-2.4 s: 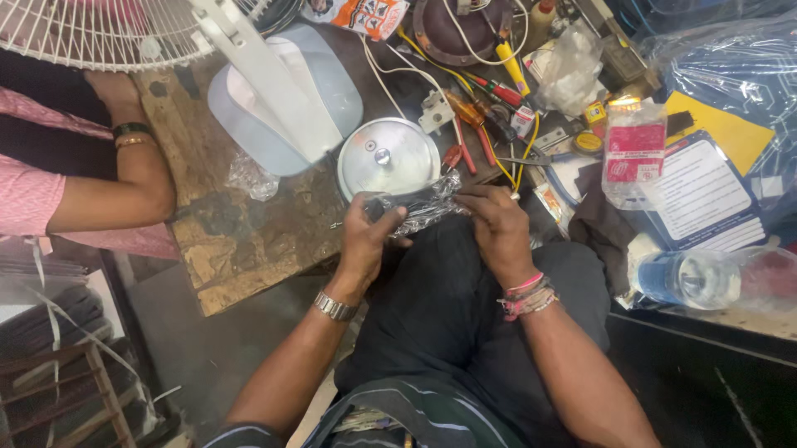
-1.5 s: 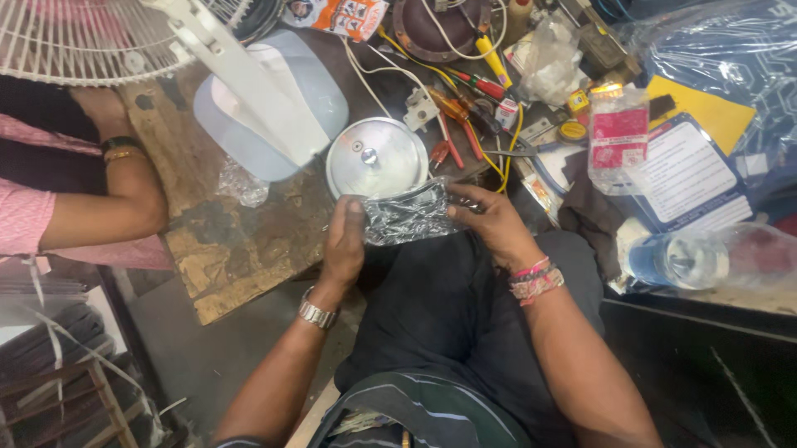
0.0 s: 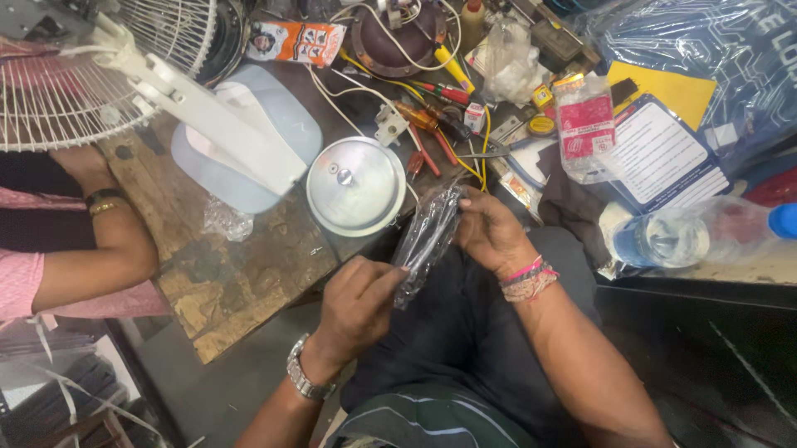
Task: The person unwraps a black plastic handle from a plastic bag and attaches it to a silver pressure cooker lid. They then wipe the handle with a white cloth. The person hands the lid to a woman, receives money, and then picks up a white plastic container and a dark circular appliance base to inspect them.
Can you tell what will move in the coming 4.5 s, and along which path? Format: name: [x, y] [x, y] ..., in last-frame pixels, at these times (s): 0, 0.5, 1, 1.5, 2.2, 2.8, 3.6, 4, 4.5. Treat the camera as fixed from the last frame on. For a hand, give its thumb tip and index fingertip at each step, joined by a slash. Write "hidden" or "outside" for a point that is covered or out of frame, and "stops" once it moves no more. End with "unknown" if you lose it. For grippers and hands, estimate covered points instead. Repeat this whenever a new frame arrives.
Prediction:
black plastic cooker handle: [426, 240] [384, 247] [508, 176] [459, 198] [465, 191] stops
clear plastic wrapper bag: [425, 244] [380, 238] [440, 282] [455, 320] [457, 342] stops
left hand: [391, 287]/[401, 269] [325, 235]/[330, 229] [468, 330]/[477, 318] [477, 353]/[478, 325] [390, 232]/[399, 219] [391, 236]/[392, 226] [392, 240]/[390, 232] [387, 244]/[389, 233] [393, 238]/[392, 230]
right hand: [465, 199]/[443, 190] [440, 236]/[421, 219] [527, 160]/[527, 149] [485, 167]/[478, 156] [499, 162]/[489, 157] [501, 166]/[485, 163] [500, 161]/[488, 159] stops

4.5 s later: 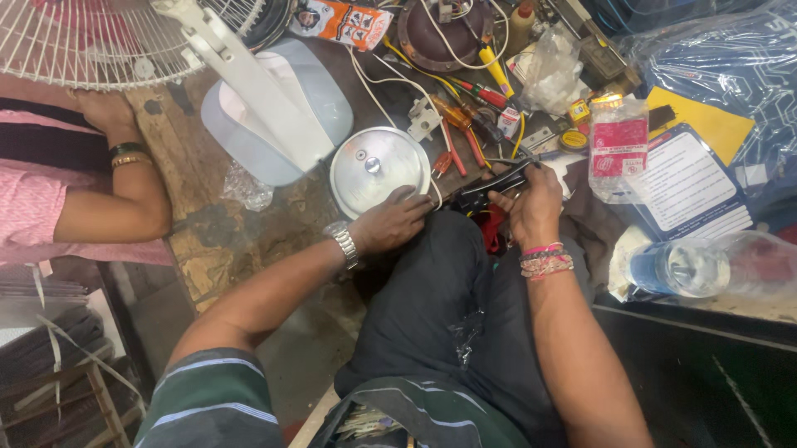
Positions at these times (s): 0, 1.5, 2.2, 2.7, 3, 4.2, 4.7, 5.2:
black plastic cooker handle: [491, 188] [491, 187] [493, 185] [491, 186] [489, 186] [486, 185] [489, 184] [469, 206]
left hand: [414, 231]/[414, 223] [414, 230]/[413, 224] [418, 230]/[419, 224] [422, 230]/[421, 222] [417, 230]/[415, 222] [419, 227]/[419, 220] [418, 229]/[417, 219] [447, 226]/[443, 221]
right hand: [530, 166]/[522, 159] [529, 167]/[521, 161] [530, 167]/[522, 159] [527, 166]/[520, 159] [525, 167]/[519, 160] [526, 168]/[519, 160] [526, 168]/[519, 161] [484, 179]/[484, 169]

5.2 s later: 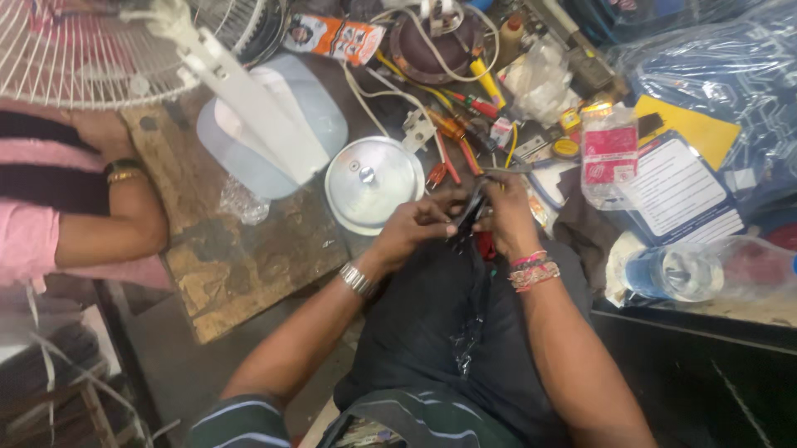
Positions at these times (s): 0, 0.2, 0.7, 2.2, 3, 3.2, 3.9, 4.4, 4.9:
black plastic cooker handle: [471, 212] [441, 231] [432, 238] [440, 186] [416, 190] [417, 189] [418, 189] [418, 189] [428, 190]
left hand: [450, 232]/[446, 226] [449, 218]/[455, 219] [437, 200]/[451, 210] [439, 166]/[446, 142] [385, 169]/[399, 168] [387, 166]/[400, 166] [387, 167]/[400, 165] [388, 165]/[400, 164] [422, 159]/[431, 168]
right hand: [486, 185]/[485, 175] [461, 194]/[475, 169] [451, 212]/[450, 198] [445, 213]/[443, 200] [443, 208]/[450, 199] [443, 207]/[449, 198] [443, 211]/[444, 202] [442, 211]/[444, 201] [445, 224]/[438, 192]

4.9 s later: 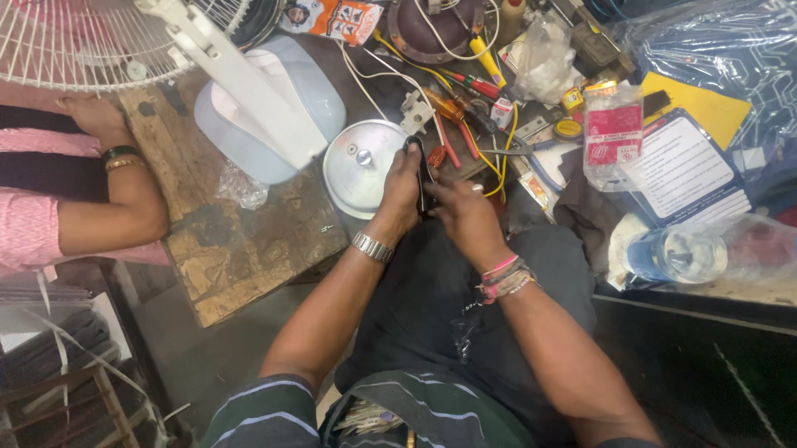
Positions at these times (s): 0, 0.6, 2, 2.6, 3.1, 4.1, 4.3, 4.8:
black plastic cooker handle: [418, 178] [413, 169] [388, 161] [402, 147] [426, 156] [425, 154] [436, 163] [479, 158]
left hand: [413, 146]/[422, 155] [408, 160]/[417, 168] [409, 166]/[425, 156] [391, 144]/[414, 136] [419, 158]/[433, 152] [406, 149]/[418, 150] [410, 146]/[394, 128] [392, 232]/[391, 175]
right hand: [437, 212]/[428, 179] [422, 216]/[421, 192] [425, 186]/[428, 171] [440, 186]/[433, 167] [445, 184]/[430, 174] [431, 201]/[418, 179] [424, 213]/[429, 184] [491, 165]/[484, 153]

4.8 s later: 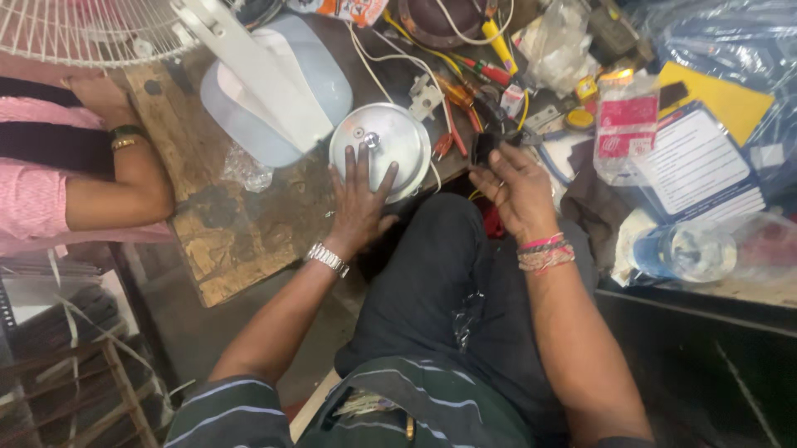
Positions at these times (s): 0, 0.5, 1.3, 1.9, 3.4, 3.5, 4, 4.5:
black plastic cooker handle: [486, 149] [480, 153] [506, 136] [486, 139] [400, 129] [405, 133] [413, 144] [407, 136]
silver pressure cooker lid: [380, 152] [377, 156] [355, 121] [417, 224] [393, 172] [395, 176] stops
left hand: [397, 222]/[397, 165] [394, 220]/[403, 166] [331, 95]/[339, 72] [429, 182]/[452, 144] [395, 167]/[386, 117] [395, 170]/[391, 129] [405, 177]/[404, 132] [402, 171]/[399, 132]
right hand: [497, 157]/[491, 145] [483, 163]/[480, 152] [492, 157]/[498, 138] [469, 175]/[475, 156] [414, 163]/[401, 145] [414, 167]/[403, 151] [423, 178]/[413, 154] [429, 185]/[412, 160]

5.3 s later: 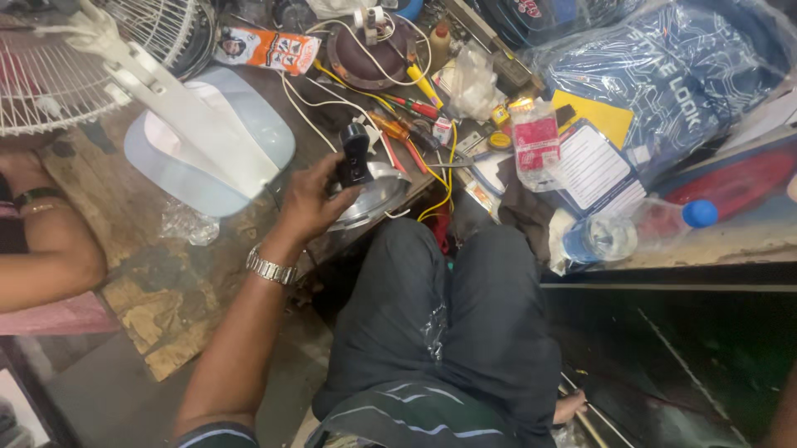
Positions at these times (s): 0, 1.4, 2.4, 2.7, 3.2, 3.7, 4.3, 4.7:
black plastic cooker handle: [355, 154] [358, 171] [368, 164] stops
black-handled screwdriver: [421, 132] [410, 134] [463, 72] [472, 64] [456, 78] [440, 86] [408, 71] [398, 85]

